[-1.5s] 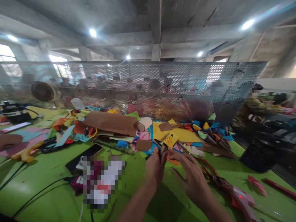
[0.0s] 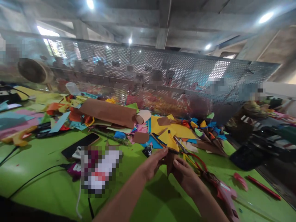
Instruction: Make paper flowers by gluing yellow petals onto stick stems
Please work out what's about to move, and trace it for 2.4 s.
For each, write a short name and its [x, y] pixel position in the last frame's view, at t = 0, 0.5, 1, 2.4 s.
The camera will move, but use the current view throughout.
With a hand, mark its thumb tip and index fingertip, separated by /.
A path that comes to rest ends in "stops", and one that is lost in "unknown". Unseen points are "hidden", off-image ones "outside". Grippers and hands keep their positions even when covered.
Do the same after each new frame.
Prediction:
yellow paper flower in brown cone: [171, 153] [169, 153] [174, 149] [218, 120]
left hand: [168, 149]/[175, 153] [170, 149]/[173, 153] [169, 148]/[173, 146] [167, 151]/[165, 149]
right hand: [174, 161]/[170, 163] [172, 162]/[170, 164] [170, 159]/[171, 151] [213, 122]/[217, 121]

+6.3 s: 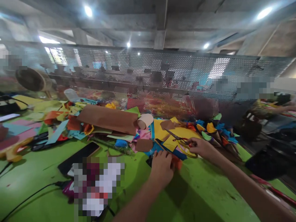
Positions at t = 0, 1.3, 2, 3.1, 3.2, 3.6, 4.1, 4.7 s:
left hand: [173, 163]/[173, 160] [180, 172]/[179, 171] [181, 173]/[180, 172] [181, 174]/[180, 171] [181, 174]/[179, 171] [182, 174]/[179, 172] [181, 175]/[179, 173] [180, 170]/[177, 166]

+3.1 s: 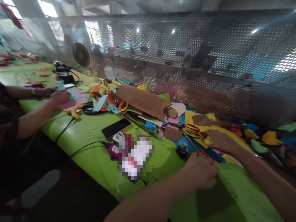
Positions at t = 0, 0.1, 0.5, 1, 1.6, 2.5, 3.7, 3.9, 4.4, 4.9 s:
brown paper sheet: hidden hidden hidden hidden hidden [208, 136] [223, 162] [224, 164] [225, 164] [221, 157]
small brown rounded card: [173, 134] [173, 134] [173, 134] [173, 134] [173, 130] [184, 133] stops
left hand: [216, 176]/[213, 171] [217, 176]/[212, 172] [217, 176]/[212, 173] [216, 176]/[211, 173] [215, 171]/[211, 166] [210, 168]/[208, 165] [216, 156]/[212, 154] [215, 156]/[214, 153] [223, 158]/[214, 145] [222, 154]/[214, 147]
right hand: [211, 143]/[203, 136] [211, 143]/[202, 135] [211, 143]/[204, 139] [224, 127]/[221, 121] [181, 132]/[181, 131] [209, 135]/[209, 131] [243, 169]/[237, 163] [245, 170]/[242, 164] [243, 169]/[236, 165] [244, 165]/[237, 172]

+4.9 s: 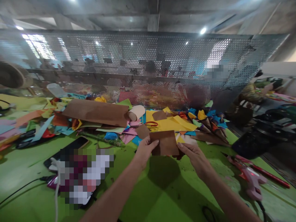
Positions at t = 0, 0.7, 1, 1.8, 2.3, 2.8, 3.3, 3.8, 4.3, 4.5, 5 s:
brown paper sheet: [165, 143] [168, 141] [171, 142] [172, 144] [170, 143] [168, 143] [168, 143] [169, 143] [172, 144] [173, 142] [175, 141]
left hand: [162, 141]/[161, 137] [166, 145]/[165, 141] [166, 148]/[167, 140] [171, 149]/[172, 142] [172, 152]/[172, 142] [169, 152]/[170, 141] [168, 150]/[166, 140] [169, 150]/[169, 143] [167, 150]/[173, 147] [169, 152]/[173, 147] [169, 147]/[172, 152]
right hand: [177, 144]/[176, 151] [173, 150]/[170, 146] [171, 149]/[171, 150] [173, 147]/[176, 151] [172, 149]/[173, 147] [174, 148]/[177, 150] [176, 151]/[177, 152] [173, 149]/[176, 150] [174, 146]/[178, 150] [177, 145]/[181, 150] [180, 142]/[186, 150]

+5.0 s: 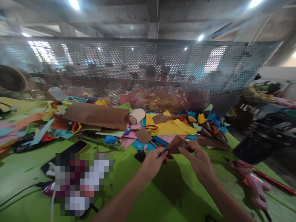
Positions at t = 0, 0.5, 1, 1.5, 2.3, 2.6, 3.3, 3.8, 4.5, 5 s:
brown paper sheet: [175, 145] [176, 145] [175, 146] [175, 149] [178, 151] [176, 148] [178, 146] [177, 146] [178, 147] [176, 149]
left hand: [169, 152]/[173, 157] [169, 153]/[171, 159] [170, 152]/[172, 158] [169, 151]/[176, 145] [170, 157]/[174, 143] [166, 147]/[168, 157] [166, 150]/[168, 153] [165, 150]/[167, 154] [167, 153]/[168, 157] [169, 149]/[167, 160]
right hand: [180, 147]/[187, 155] [182, 146]/[187, 153] [180, 147]/[185, 155] [177, 150]/[178, 154] [177, 149]/[176, 154] [180, 147]/[178, 149] [184, 144]/[181, 144] [181, 146]/[179, 146] [184, 145]/[181, 144] [182, 146]/[177, 146]

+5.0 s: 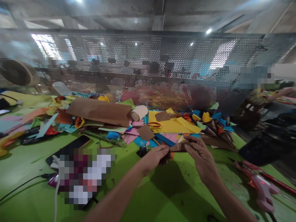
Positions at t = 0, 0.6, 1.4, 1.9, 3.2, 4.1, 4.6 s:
right hand: [186, 144]/[181, 144] [183, 145]/[180, 146] [183, 145]/[182, 148] [178, 148]/[178, 155] [186, 143]/[186, 148] [188, 143]/[192, 149] [188, 143]/[192, 150]

